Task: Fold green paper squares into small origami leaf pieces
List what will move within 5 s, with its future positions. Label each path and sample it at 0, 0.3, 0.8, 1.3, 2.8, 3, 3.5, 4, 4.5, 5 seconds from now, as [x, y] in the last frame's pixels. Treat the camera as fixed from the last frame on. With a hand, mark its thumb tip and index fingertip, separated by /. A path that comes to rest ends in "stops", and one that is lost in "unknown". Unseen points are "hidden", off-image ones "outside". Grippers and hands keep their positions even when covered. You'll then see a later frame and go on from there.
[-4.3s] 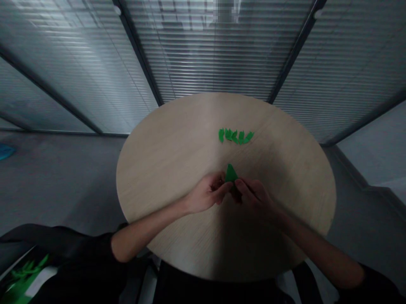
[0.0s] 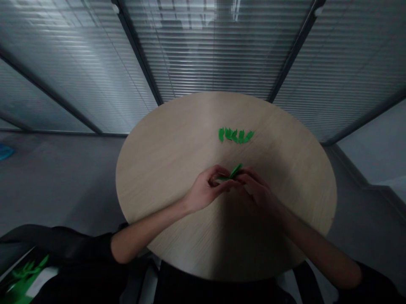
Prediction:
left hand: [236, 183]/[231, 178] [230, 176]/[230, 176] [231, 177]/[228, 171] [231, 180]/[226, 176] [233, 184]/[228, 181] [234, 183]/[225, 170] [234, 179]/[228, 187] [235, 179]/[228, 186] [237, 185]/[232, 183] [239, 187]/[231, 181]
right hand: [236, 184]/[232, 184] [235, 182]/[234, 183] [234, 180]/[235, 188] [234, 180]/[235, 188] [232, 180]/[233, 185] [233, 179]/[235, 184] [234, 177]/[234, 185] [234, 178]/[234, 186] [232, 178]/[233, 187] [231, 178]/[232, 186]

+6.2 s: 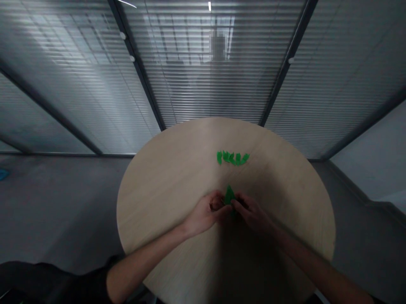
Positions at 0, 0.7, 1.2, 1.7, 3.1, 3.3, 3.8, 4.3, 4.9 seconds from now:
green folded origami paper: [229, 199] [230, 204] [226, 204] [224, 205] [226, 209] stops
left hand: [234, 206]/[228, 204] [230, 199]/[223, 209] [228, 196]/[222, 199] [220, 205]/[221, 198] [221, 233]/[226, 215] [225, 238]/[228, 217] [222, 235]/[230, 216] [212, 229]/[220, 213] [228, 218]/[227, 216]
right hand: [228, 201]/[230, 206] [229, 199]/[230, 208] [226, 202]/[225, 204] [228, 204]/[228, 204] [237, 229]/[227, 212] [238, 229]/[228, 214] [238, 226]/[226, 215] [242, 227]/[228, 214] [231, 218]/[227, 214]

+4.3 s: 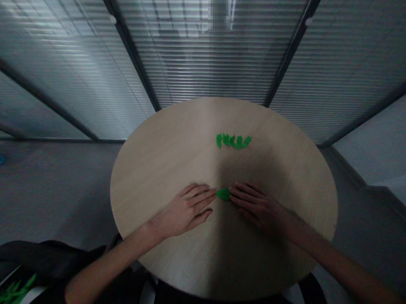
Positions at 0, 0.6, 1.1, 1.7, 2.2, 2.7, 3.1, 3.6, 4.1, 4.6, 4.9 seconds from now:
left hand: [211, 213]/[219, 198] [227, 202]/[227, 200] [226, 203]/[225, 199] [224, 200]/[225, 201] [222, 197]/[221, 198] stops
right hand: [241, 210]/[227, 198] [231, 202]/[226, 198] [230, 199]/[225, 198] stops

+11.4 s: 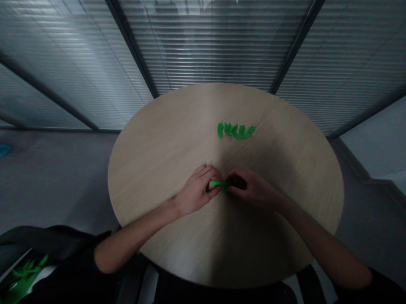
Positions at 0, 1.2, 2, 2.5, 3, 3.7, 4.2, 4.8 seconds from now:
left hand: [221, 187]/[220, 185] [225, 185]/[222, 176] [224, 182]/[220, 188] [224, 192]/[223, 188] [222, 190]/[223, 188] [221, 188]/[220, 188] [220, 189]/[219, 189] [218, 187]/[218, 191]
right hand: [228, 188]/[227, 186] [226, 181]/[223, 175] [229, 179]/[228, 179] [230, 182]/[229, 182] [228, 189]/[225, 189] stops

